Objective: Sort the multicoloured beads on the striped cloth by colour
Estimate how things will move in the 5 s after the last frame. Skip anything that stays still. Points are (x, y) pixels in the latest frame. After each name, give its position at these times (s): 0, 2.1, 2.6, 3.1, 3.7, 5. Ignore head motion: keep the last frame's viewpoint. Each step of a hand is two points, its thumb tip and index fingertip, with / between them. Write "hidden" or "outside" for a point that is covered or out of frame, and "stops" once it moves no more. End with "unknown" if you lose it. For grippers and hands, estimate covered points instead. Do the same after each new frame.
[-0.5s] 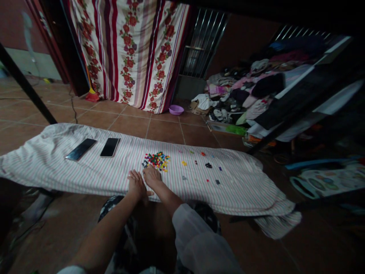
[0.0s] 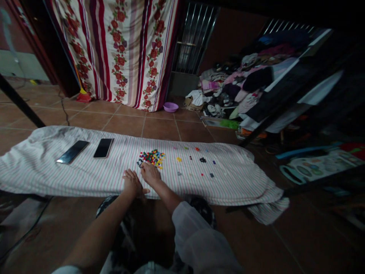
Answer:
dark grey bead: (141, 165) (216, 176) (214, 175) (211, 175) (210, 175) hidden
right hand: (142, 169)/(140, 168) (218, 179)/(213, 175) (216, 179)/(211, 175) (210, 178)/(210, 173) stops

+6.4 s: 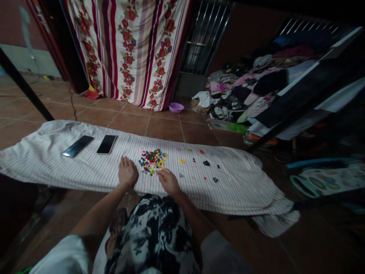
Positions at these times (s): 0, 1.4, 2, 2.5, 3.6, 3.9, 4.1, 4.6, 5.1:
dark grey bead: hidden hidden (140, 161) (142, 162) (221, 179) (219, 179) (219, 178) (217, 176) (215, 178)
left hand: (134, 167)/(130, 161) (133, 168)/(131, 163) (133, 168)/(131, 162) (133, 167)/(132, 163) (134, 171)/(135, 167) stops
right hand: (160, 175)/(154, 174) (142, 165)/(142, 164) (142, 165)/(140, 165) (144, 165)/(140, 164) (225, 183)/(220, 178) (222, 184)/(217, 179) (222, 183)/(217, 178) (220, 180)/(215, 176) (218, 184)/(213, 177)

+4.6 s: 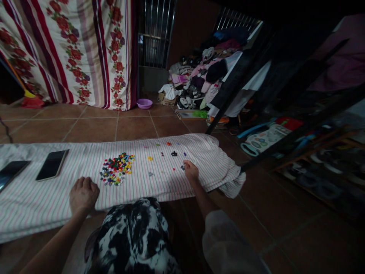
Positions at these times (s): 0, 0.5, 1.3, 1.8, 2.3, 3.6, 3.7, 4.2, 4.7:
right hand: (186, 166)/(182, 163) (186, 170)/(182, 164) (183, 168)/(180, 166) (184, 169)/(180, 164) (187, 169)/(183, 163) (102, 179)/(101, 180) (102, 179)/(102, 179) (100, 179)/(99, 178) (109, 177)/(106, 175)

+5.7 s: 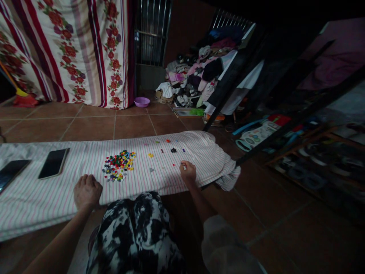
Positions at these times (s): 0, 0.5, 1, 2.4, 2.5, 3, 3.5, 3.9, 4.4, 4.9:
light grey bead: hidden hidden hidden hidden hidden hidden hidden (108, 175) (106, 174) (117, 172)
right hand: (183, 166)/(180, 163) (186, 168)/(184, 165) (186, 166)/(184, 162) (187, 165)/(183, 160) (187, 165)/(184, 160) (175, 162)/(172, 158) (124, 179)/(120, 176) (110, 179)/(108, 179) (109, 179)/(105, 179) (120, 175)/(117, 174)

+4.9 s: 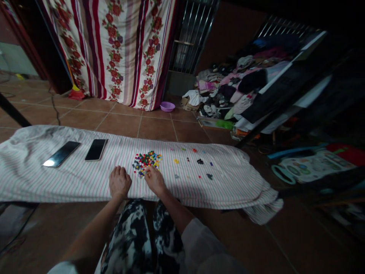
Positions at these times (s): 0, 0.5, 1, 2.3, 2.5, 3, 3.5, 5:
light grey bead: (145, 170) (160, 170) (180, 171) (176, 175) hidden hidden hidden hidden
right hand: (147, 175)/(145, 172) (162, 173)/(160, 171) (180, 173)/(178, 171) (179, 177)/(175, 174) (178, 177)/(173, 173) (177, 179)/(173, 173) (175, 178)/(171, 174) (160, 172)/(155, 170)

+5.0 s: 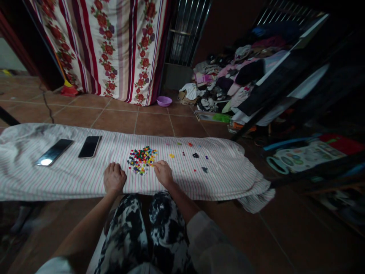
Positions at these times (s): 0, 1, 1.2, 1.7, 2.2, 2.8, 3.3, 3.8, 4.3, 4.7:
light grey bead: hidden hidden (146, 161) (144, 162) (152, 163) (172, 166) (172, 168) (171, 168) (170, 170) hidden
right hand: (155, 167)/(151, 165) (146, 163)/(148, 162) (148, 163)/(148, 162) (147, 163)/(145, 163) (154, 167)/(151, 165) (175, 170)/(170, 166) (175, 172)/(170, 168) (175, 172)/(170, 168) (172, 172)/(170, 167) (172, 173)/(168, 168)

